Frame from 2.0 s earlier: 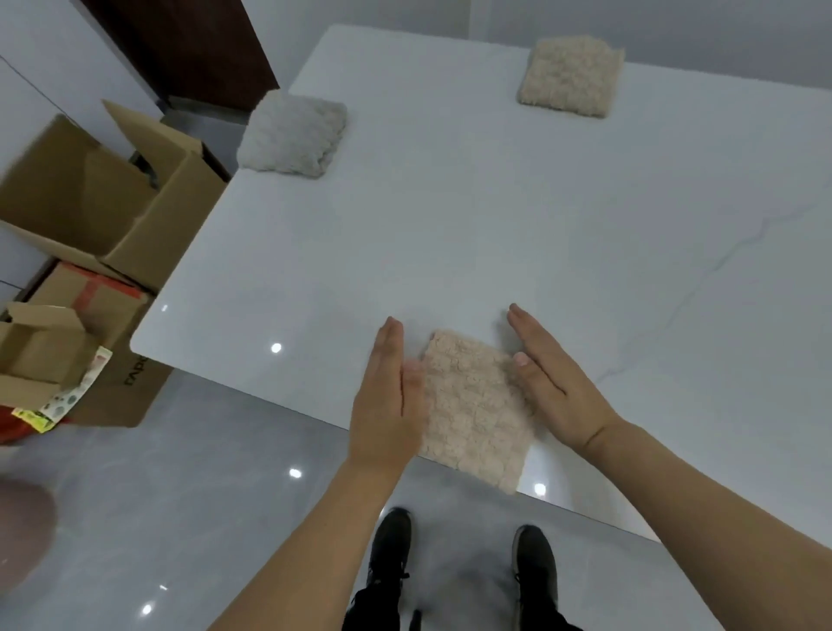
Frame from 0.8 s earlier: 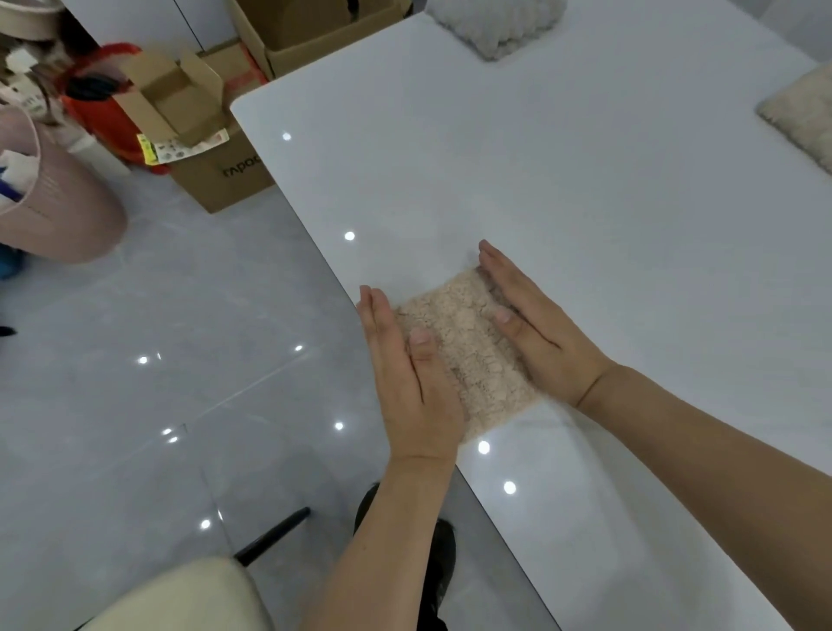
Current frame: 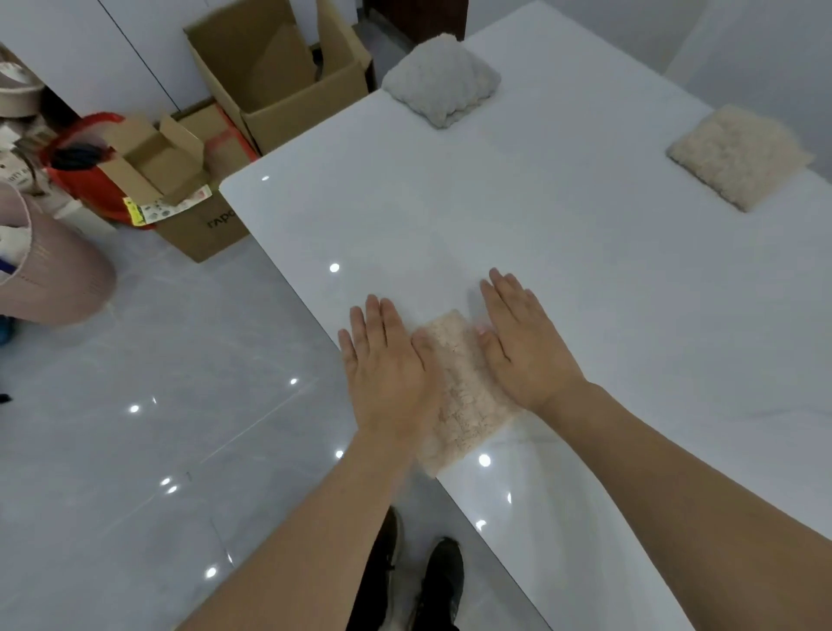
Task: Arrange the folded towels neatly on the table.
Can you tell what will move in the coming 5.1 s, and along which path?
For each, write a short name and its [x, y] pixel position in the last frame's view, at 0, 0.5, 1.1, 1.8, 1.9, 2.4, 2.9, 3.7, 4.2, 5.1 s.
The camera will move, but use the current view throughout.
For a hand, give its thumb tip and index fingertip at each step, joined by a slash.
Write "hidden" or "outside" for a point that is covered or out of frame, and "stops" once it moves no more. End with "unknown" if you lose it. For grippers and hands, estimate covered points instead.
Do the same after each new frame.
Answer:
gray folded towel: [441, 81] [441, 81] [441, 81] [445, 90] [446, 92] [446, 103] stops
left hand: [413, 332]/[379, 298] [447, 207]/[448, 167] [430, 124]/[448, 93] [436, 44]/[450, 29] [436, 46]/[450, 32] [439, 64]/[450, 45] [437, 63]/[452, 50] [471, 63]/[498, 82] [472, 63]/[500, 79] [464, 55]/[503, 75]
right hand: [482, 322]/[488, 280] [488, 234]/[524, 198] [466, 143]/[507, 141] [468, 72]/[497, 65] [469, 72]/[498, 65] [455, 83]/[493, 82] [457, 90]/[493, 91] [445, 74]/[467, 112] [446, 74]/[468, 111] [450, 75]/[482, 115]

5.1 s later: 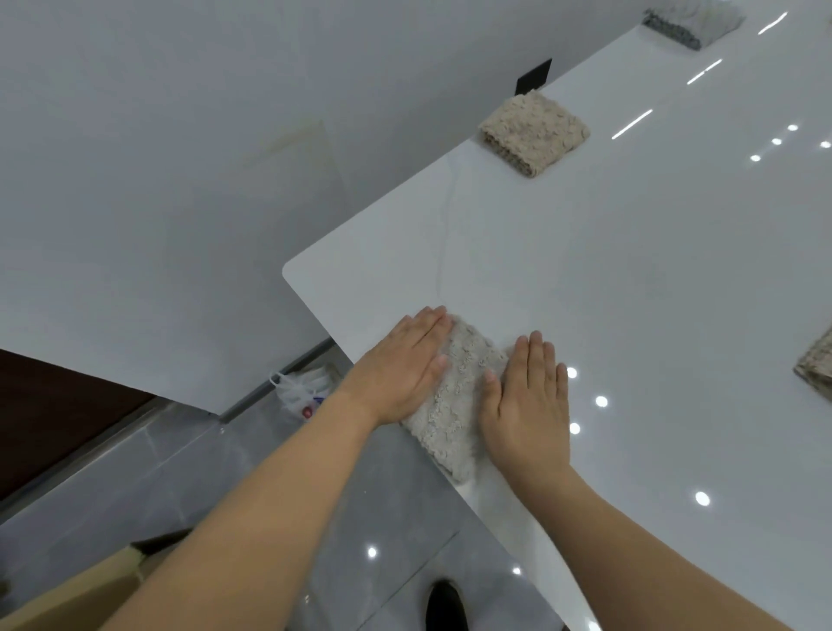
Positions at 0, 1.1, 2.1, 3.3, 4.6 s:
gray folded towel: [455, 394] [429, 405] [429, 405] [429, 405] hidden
left hand: [445, 354]/[444, 312] [523, 232]/[484, 201] [580, 196]/[527, 191] [504, 106]/[481, 103] [477, 95]/[478, 94]
right hand: [497, 372]/[528, 337] [629, 210]/[594, 179] [644, 152]/[610, 132] [547, 84]/[529, 76] [594, 101]/[601, 95]

